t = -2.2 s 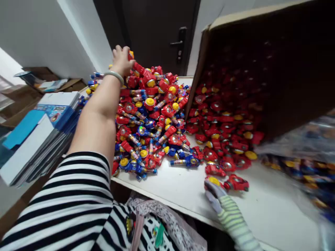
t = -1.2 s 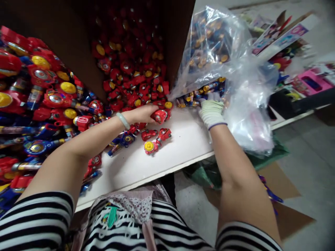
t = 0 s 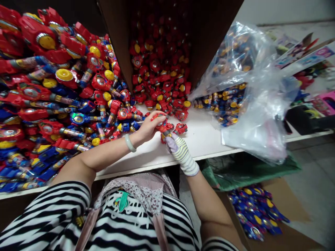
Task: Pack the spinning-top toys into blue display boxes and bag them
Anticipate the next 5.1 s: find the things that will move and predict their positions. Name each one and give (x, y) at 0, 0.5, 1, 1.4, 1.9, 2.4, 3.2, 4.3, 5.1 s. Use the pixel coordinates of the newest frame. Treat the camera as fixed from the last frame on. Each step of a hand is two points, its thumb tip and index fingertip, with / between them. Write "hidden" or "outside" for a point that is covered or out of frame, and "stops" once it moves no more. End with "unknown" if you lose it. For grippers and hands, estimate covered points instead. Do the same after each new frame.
red launcher head with yellow top: (163, 124) (161, 122) (150, 118) (151, 121) (144, 116) (17, 13) hidden hidden hidden
blue printed toy handle: (170, 137) (167, 137) (160, 133) (157, 138) (155, 131) (71, 43) hidden hidden hidden
red launcher head with yellow top: hidden hidden hidden hidden hidden hidden (167, 109) (169, 109) (161, 114)
left hand: (167, 117)/(164, 115) (166, 116)/(163, 114) (157, 112)/(155, 111) (157, 119)/(155, 115) (153, 113)/(150, 111) (42, 20)/(38, 12) (166, 117)/(165, 113) (174, 109)/(170, 104) (171, 114)/(166, 110)
right hand: (166, 135)/(163, 140) (162, 135)/(163, 138) (155, 132)/(158, 134) (160, 131)/(151, 144) (152, 131)/(153, 134) unknown

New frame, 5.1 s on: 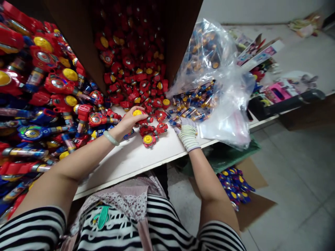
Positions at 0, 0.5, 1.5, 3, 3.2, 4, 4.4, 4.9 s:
red launcher head with yellow top: (139, 115) (139, 120) (135, 128) hidden hidden hidden hidden hidden
blue printed toy handle: (176, 125) (172, 130) (149, 143) hidden hidden hidden hidden hidden
red launcher head with yellow top: (146, 130) (146, 130) (146, 130) (146, 130) (146, 130) (146, 127) (137, 130) (138, 132)
blue printed toy handle: hidden (189, 125) (189, 125) (189, 125) (189, 125) (169, 130) (157, 136) (153, 147)
left hand: (149, 114)/(144, 109) (149, 121)/(145, 114) (144, 134)/(143, 122) outside (53, 6)/outside (145, 128)/(147, 122) (143, 134)/(143, 125) (147, 137)/(145, 134)
right hand: (175, 127)/(178, 118) (168, 131)/(170, 126) (146, 138)/(141, 141) (157, 137)/(154, 134) (183, 133)/(180, 130) (165, 131)/(164, 123) (155, 139)/(155, 132) (147, 146)/(148, 147)

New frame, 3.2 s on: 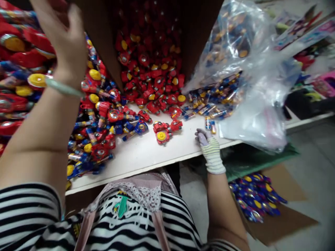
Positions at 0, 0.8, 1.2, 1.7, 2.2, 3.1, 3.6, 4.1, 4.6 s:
red launcher head with yellow top: (160, 126) (160, 125) (151, 127) (152, 129) (146, 137) (125, 123) outside hidden hidden
blue printed toy handle: (208, 123) (184, 128) (172, 135) (167, 145) (159, 153) (136, 137) hidden hidden hidden
red launcher head with yellow top: (162, 137) (162, 137) (162, 137) (162, 137) (162, 137) (162, 137) (162, 137) (162, 137) (156, 133)
blue printed toy handle: (214, 127) (214, 127) (214, 127) (214, 127) (214, 127) (214, 127) (214, 127) (214, 127) (180, 140)
left hand: (81, 13)/outside (159, 125)/(161, 119) (157, 132)/(157, 123) (161, 134)/(159, 132) (151, 145)/(153, 139) (132, 123)/(128, 117) outside unknown
right hand: (199, 132)/(196, 129) (179, 129)/(179, 122) (169, 137)/(168, 130) (161, 143)/(162, 144) (158, 141)/(155, 158) (133, 138)/(138, 142) (155, 133)/(154, 128) (211, 125)/(213, 122) (180, 140)/(182, 135)

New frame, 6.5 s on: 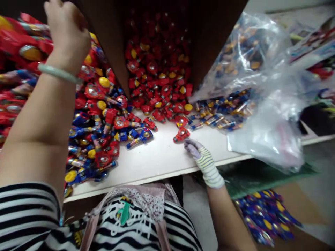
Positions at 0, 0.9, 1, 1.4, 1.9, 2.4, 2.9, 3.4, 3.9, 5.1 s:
red launcher head with yellow top: (182, 135) (164, 134) (159, 134) (156, 135) (155, 136) (152, 138) (146, 137) (49, 8) hidden hidden
blue printed toy handle: hidden (185, 146) (176, 147) (170, 148) (166, 154) (166, 159) (156, 156) (78, 34) hidden hidden
red launcher head with yellow top: hidden hidden hidden hidden hidden hidden hidden hidden (158, 117) (162, 130)
left hand: (105, 25)/(90, 26) (168, 137)/(167, 126) (167, 139)/(163, 127) (164, 143)/(162, 130) (162, 146)/(162, 131) (157, 147)/(158, 131) (150, 147)/(148, 129) (64, 8)/outside unknown
right hand: (189, 143)/(185, 139) (180, 147)/(184, 142) (170, 148)/(172, 141) (165, 149)/(166, 148) (164, 149)/(160, 155) (163, 148)/(156, 158) (154, 148)/(150, 156) (159, 148)/(157, 143) (190, 137)/(187, 134) (169, 141)/(168, 144)

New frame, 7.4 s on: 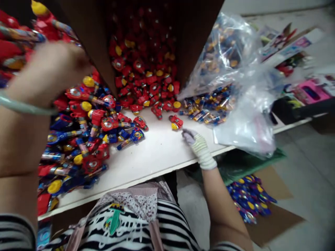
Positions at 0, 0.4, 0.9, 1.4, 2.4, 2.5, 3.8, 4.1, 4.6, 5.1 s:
red launcher head with yellow top: (176, 123) (166, 124) (152, 126) (147, 129) (147, 135) (147, 138) outside hidden hidden hidden
blue printed toy handle: hidden hidden (173, 135) (165, 138) (159, 150) (160, 153) (50, 30) hidden hidden hidden
blue printed toy handle: hidden hidden (181, 127) (181, 127) (181, 127) (181, 127) (181, 127) (181, 127) (176, 125) (179, 139)
left hand: (105, 75)/(110, 75) (177, 127)/(181, 127) (155, 119)/(155, 115) (149, 122)/(152, 121) (150, 132)/(153, 130) (151, 135)/(154, 130) outside (79, 33)/(73, 36) (148, 122)/(144, 118) (162, 122)/(165, 116)
right hand: (184, 132)/(181, 128) (184, 114)/(185, 114) (167, 137)/(168, 131) (160, 140)/(163, 134) (155, 145)/(154, 149) (158, 144)/(151, 154) (158, 135)/(156, 132) (181, 132)/(179, 130) (174, 125)/(176, 121) (179, 133)/(179, 128)

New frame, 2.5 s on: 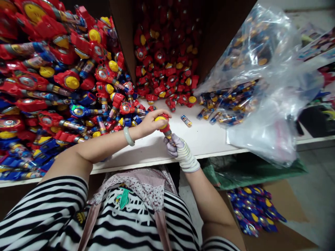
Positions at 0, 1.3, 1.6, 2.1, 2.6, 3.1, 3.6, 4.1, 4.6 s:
red launcher head with yellow top: (162, 123) outside hidden hidden hidden hidden hidden hidden hidden
blue printed toy handle: (171, 142) (91, 16) hidden hidden hidden hidden hidden hidden hidden
red launcher head with yellow top: hidden hidden hidden hidden (195, 113) (193, 111) (170, 113) (164, 120) (129, 67)
blue printed toy handle: (186, 121) (186, 121) (186, 121) (190, 116) (193, 127) (205, 130) (185, 128) (170, 134) (138, 94)
left hand: (166, 120)/(169, 118) outside (116, 18)/(110, 21) (161, 113)/(157, 109) (176, 115)/(179, 109) (198, 117)/(197, 105) (179, 115)/(174, 107) (173, 128)/(170, 116) (137, 70)/(123, 54)
right hand: (171, 131)/(162, 142) (171, 125)/(168, 123) (194, 126)/(191, 124) (186, 119)/(189, 116) (191, 127)/(191, 123) (195, 133)/(195, 128) (176, 132)/(178, 128) (169, 135)/(167, 140) (169, 127)/(162, 124)

